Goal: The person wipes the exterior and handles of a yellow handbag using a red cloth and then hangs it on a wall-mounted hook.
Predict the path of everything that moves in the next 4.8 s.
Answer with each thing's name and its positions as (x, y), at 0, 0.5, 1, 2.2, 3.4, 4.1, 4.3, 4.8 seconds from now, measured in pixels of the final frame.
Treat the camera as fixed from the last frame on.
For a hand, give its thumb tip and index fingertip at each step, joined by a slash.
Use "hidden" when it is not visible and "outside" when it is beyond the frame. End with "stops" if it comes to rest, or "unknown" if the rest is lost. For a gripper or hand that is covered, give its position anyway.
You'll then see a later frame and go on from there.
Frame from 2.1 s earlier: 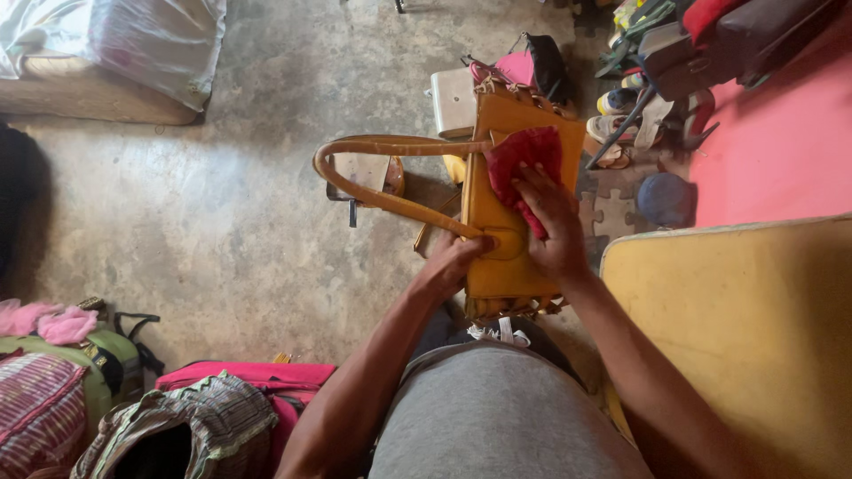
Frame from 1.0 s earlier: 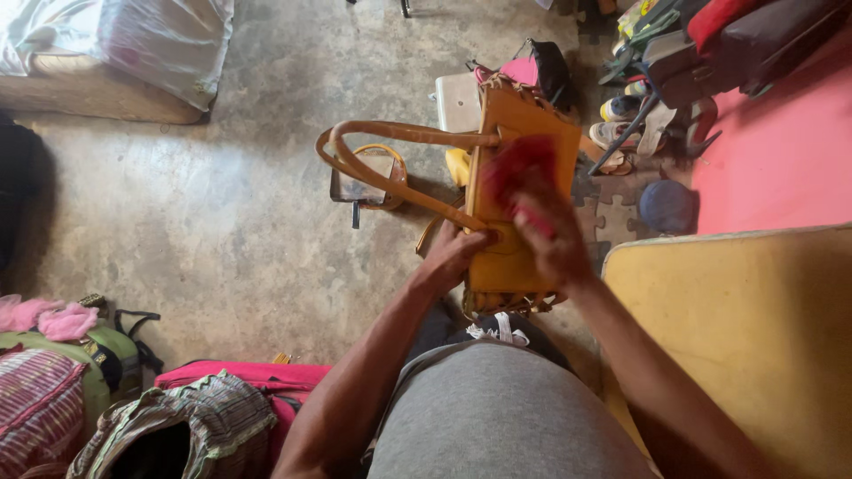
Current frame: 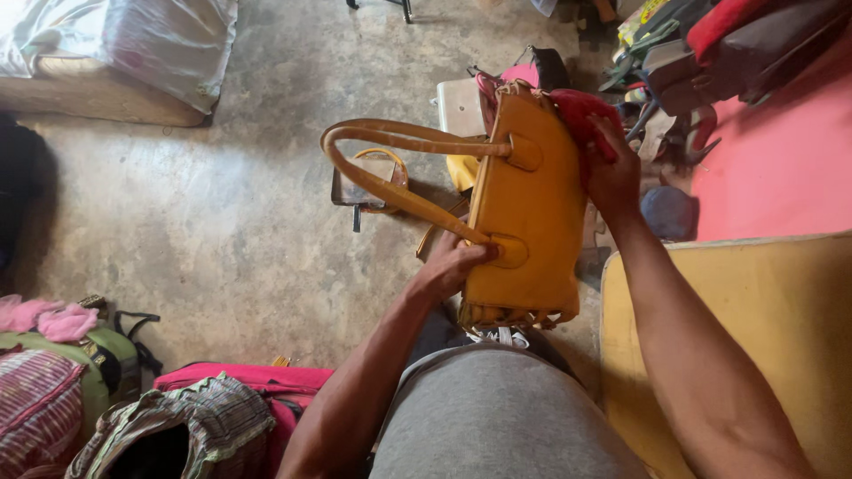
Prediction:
yellow handbag: (527, 206) (518, 201) (519, 199) (488, 184) (474, 179) (479, 183) (484, 185) (510, 187)
red cloth: (586, 122) (567, 153) (546, 161) (503, 197) (501, 223) (529, 154) (478, 182) (576, 150)
left hand: (496, 252)/(499, 222) (489, 243)/(496, 223) (494, 239)/(498, 227) (466, 205)/(477, 208) (446, 212)/(465, 208) (447, 221)/(449, 206) (456, 226)/(453, 197) (467, 239)/(463, 191)
right hand: (588, 145)/(589, 117) (551, 187)/(550, 158) (532, 199)/(533, 171) (506, 251)/(503, 217) (520, 274)/(497, 246) (522, 181)/(526, 155) (468, 236)/(457, 206) (568, 160)/(571, 137)

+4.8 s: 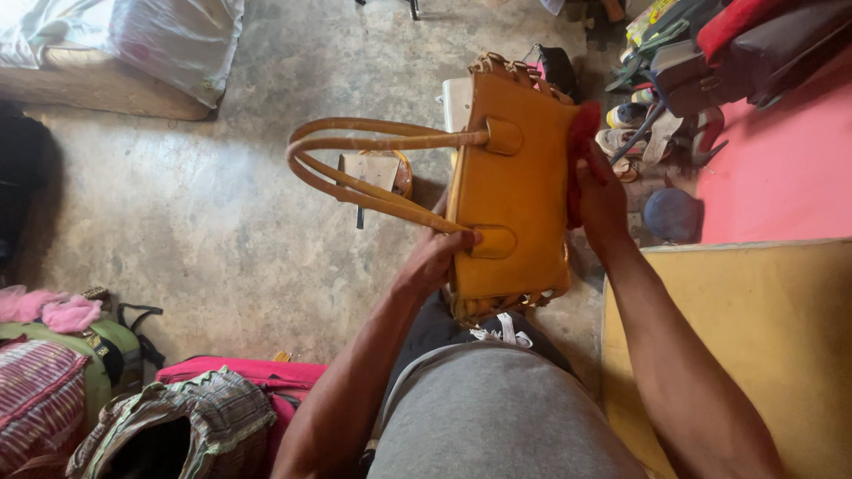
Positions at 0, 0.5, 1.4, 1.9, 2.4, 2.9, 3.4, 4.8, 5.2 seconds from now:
yellow handbag: (515, 186) (518, 215) (496, 178) (481, 177) (482, 180) (487, 184) (481, 179) (505, 209) (506, 204)
red cloth: (583, 149) (521, 111) (473, 231) (506, 200) (547, 180) (551, 197) (549, 185) (509, 95) (538, 93)
left hand: (471, 239)/(468, 189) (486, 244)/(489, 186) (432, 181)/(484, 180) (429, 188)/(466, 182) (428, 187)/(467, 181) (435, 196)/(460, 180) (409, 187)/(458, 181) (459, 201)/(484, 176) (466, 200)/(494, 179)
right hand: (575, 160)/(578, 136) (501, 158)/(490, 121) (468, 297)/(444, 270) (489, 254)/(475, 224) (541, 219)/(541, 187) (548, 218)/(548, 192) (522, 233)/(527, 196) (506, 145)/(503, 115) (522, 142)/(524, 111)

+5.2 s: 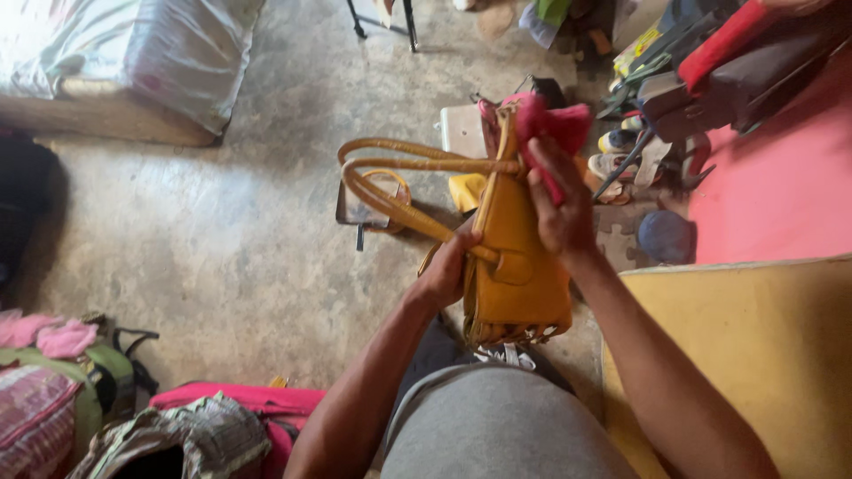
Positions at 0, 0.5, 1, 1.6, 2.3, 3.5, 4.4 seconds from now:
yellow handbag: (518, 236) (523, 233) (505, 226) (444, 228) (424, 220) (416, 220) (416, 221)
red cloth: (550, 133) (542, 135) (539, 167) hidden hidden (430, 259) (456, 203)
left hand: (480, 231)/(506, 211) (481, 234)/(506, 210) (458, 231)/(479, 209) (393, 250)/(410, 221) (366, 276)/(390, 268) (408, 282)/(419, 267) (399, 270)/(421, 254)
right hand: (534, 178)/(536, 149) (528, 188)/(529, 157) (524, 208)/(525, 179) (495, 204)/(469, 213) (497, 199)/(473, 205) (447, 327)/(422, 302) (459, 241)/(444, 214)

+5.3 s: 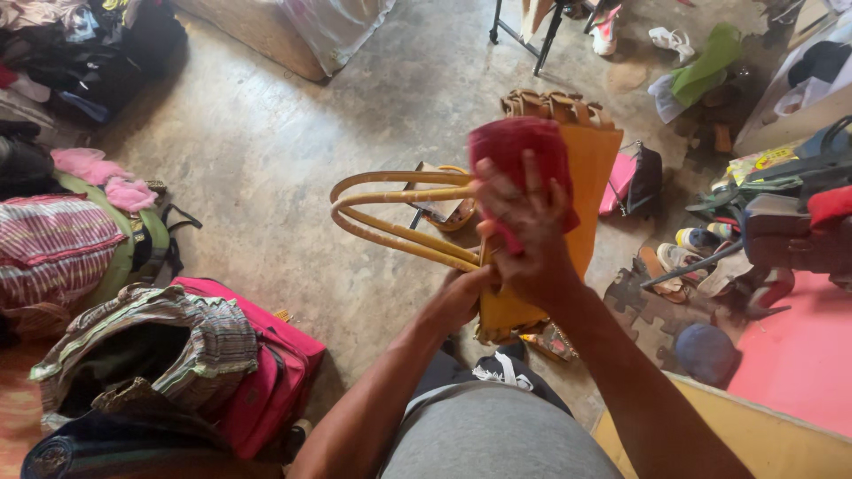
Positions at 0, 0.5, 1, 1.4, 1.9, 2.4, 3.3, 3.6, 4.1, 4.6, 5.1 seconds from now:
yellow handbag: (546, 217) (537, 233) (540, 241) (535, 227) (530, 237) (524, 231) (523, 227) (531, 237) (494, 218) (495, 208) (478, 210)
red cloth: (520, 166) (595, 146) (564, 152) (617, 174) (555, 149) (566, 143) (572, 170) (511, 147) (570, 231) (505, 256) (542, 250)
left hand: (501, 270)/(509, 268) (502, 275)/(518, 266) (499, 274)/(518, 272) (488, 263)/(502, 262) (498, 273)/(505, 263) (486, 265)/(499, 261) (468, 239)/(509, 254) (468, 234)/(508, 234) (430, 221)/(474, 215) (430, 214)/(478, 210) (426, 221)/(466, 210)
right hand: (488, 226)/(479, 186) (570, 176)/(571, 145) (554, 190)/(551, 160) (595, 202)/(603, 175) (533, 187)/(535, 154) (548, 186)/(540, 154) (559, 199)/(558, 175) (502, 197)/(495, 163) (569, 254)/(564, 234) (490, 314)/(479, 285) (526, 296)/(525, 260)

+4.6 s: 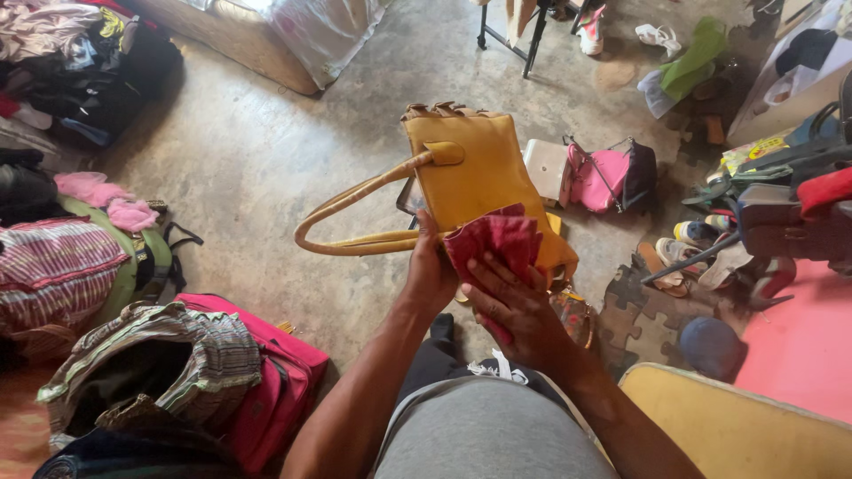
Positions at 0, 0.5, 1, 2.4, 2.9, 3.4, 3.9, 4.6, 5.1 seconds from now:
yellow handbag: (482, 204) (466, 207) (474, 214) (493, 231) (485, 279) (505, 276) (512, 252) (526, 250) (544, 315)
red cloth: (493, 250) (531, 243) (523, 229) (555, 268) (538, 321) (507, 327) (512, 304) (513, 284) (563, 260)
left hand: (417, 213)/(466, 207) (414, 221)/(454, 208) (421, 219)/(459, 211) (483, 234)/(482, 242) (485, 272)/(493, 264) (475, 279)/(467, 247) (537, 343)/(523, 306) (543, 320)/(520, 282) (515, 312)/(522, 301)
right hand: (481, 309)/(468, 281) (518, 290)/(514, 254) (504, 273)/(500, 239) (582, 254)/(585, 235) (534, 289)/(528, 278) (521, 292)/(523, 291) (543, 264)/(540, 256) (555, 250)/(548, 247) (604, 229)/(599, 224)

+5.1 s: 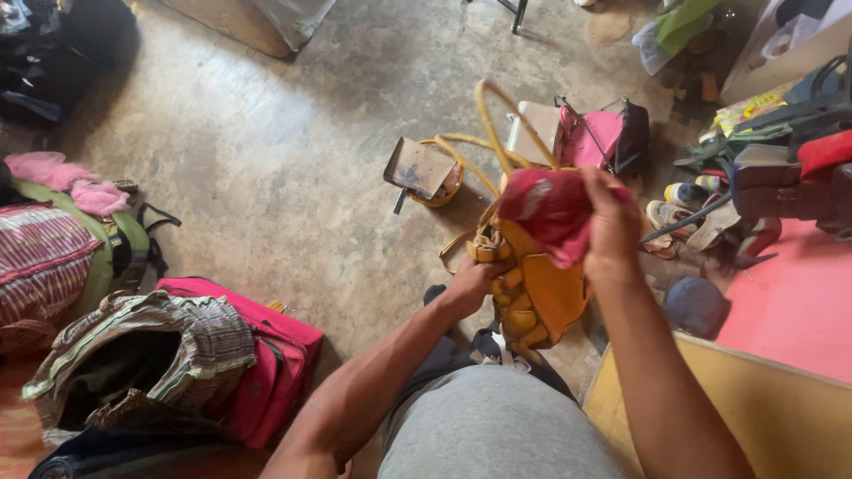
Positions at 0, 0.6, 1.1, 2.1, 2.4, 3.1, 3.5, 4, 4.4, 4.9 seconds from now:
yellow handbag: (535, 266) (507, 217) (503, 217) (485, 200) (482, 198) (479, 214) (495, 214) (504, 210) (514, 216) (506, 213)
red cloth: (552, 210) (581, 213) (574, 178) (591, 233) (585, 196) (563, 194) (564, 139) (497, 194) (504, 198) (531, 198)
left hand: (505, 266)/(512, 255) (444, 251)/(463, 240) (456, 260)/(465, 241) (442, 232)/(449, 219) (434, 223)/(446, 211) (428, 235)/(441, 218) (449, 235)/(458, 216) (456, 238)/(466, 218) (474, 255)/(489, 241) (477, 253)/(493, 241)
right hand: (594, 174)/(589, 169) (569, 245)/(577, 213) (558, 199)/(561, 173) (673, 207)/(632, 193) (613, 219)/(600, 185) (563, 218)/(565, 191) (568, 160)/(559, 159) (471, 244)/(468, 210) (479, 233)/(482, 201) (511, 220)/(515, 206)

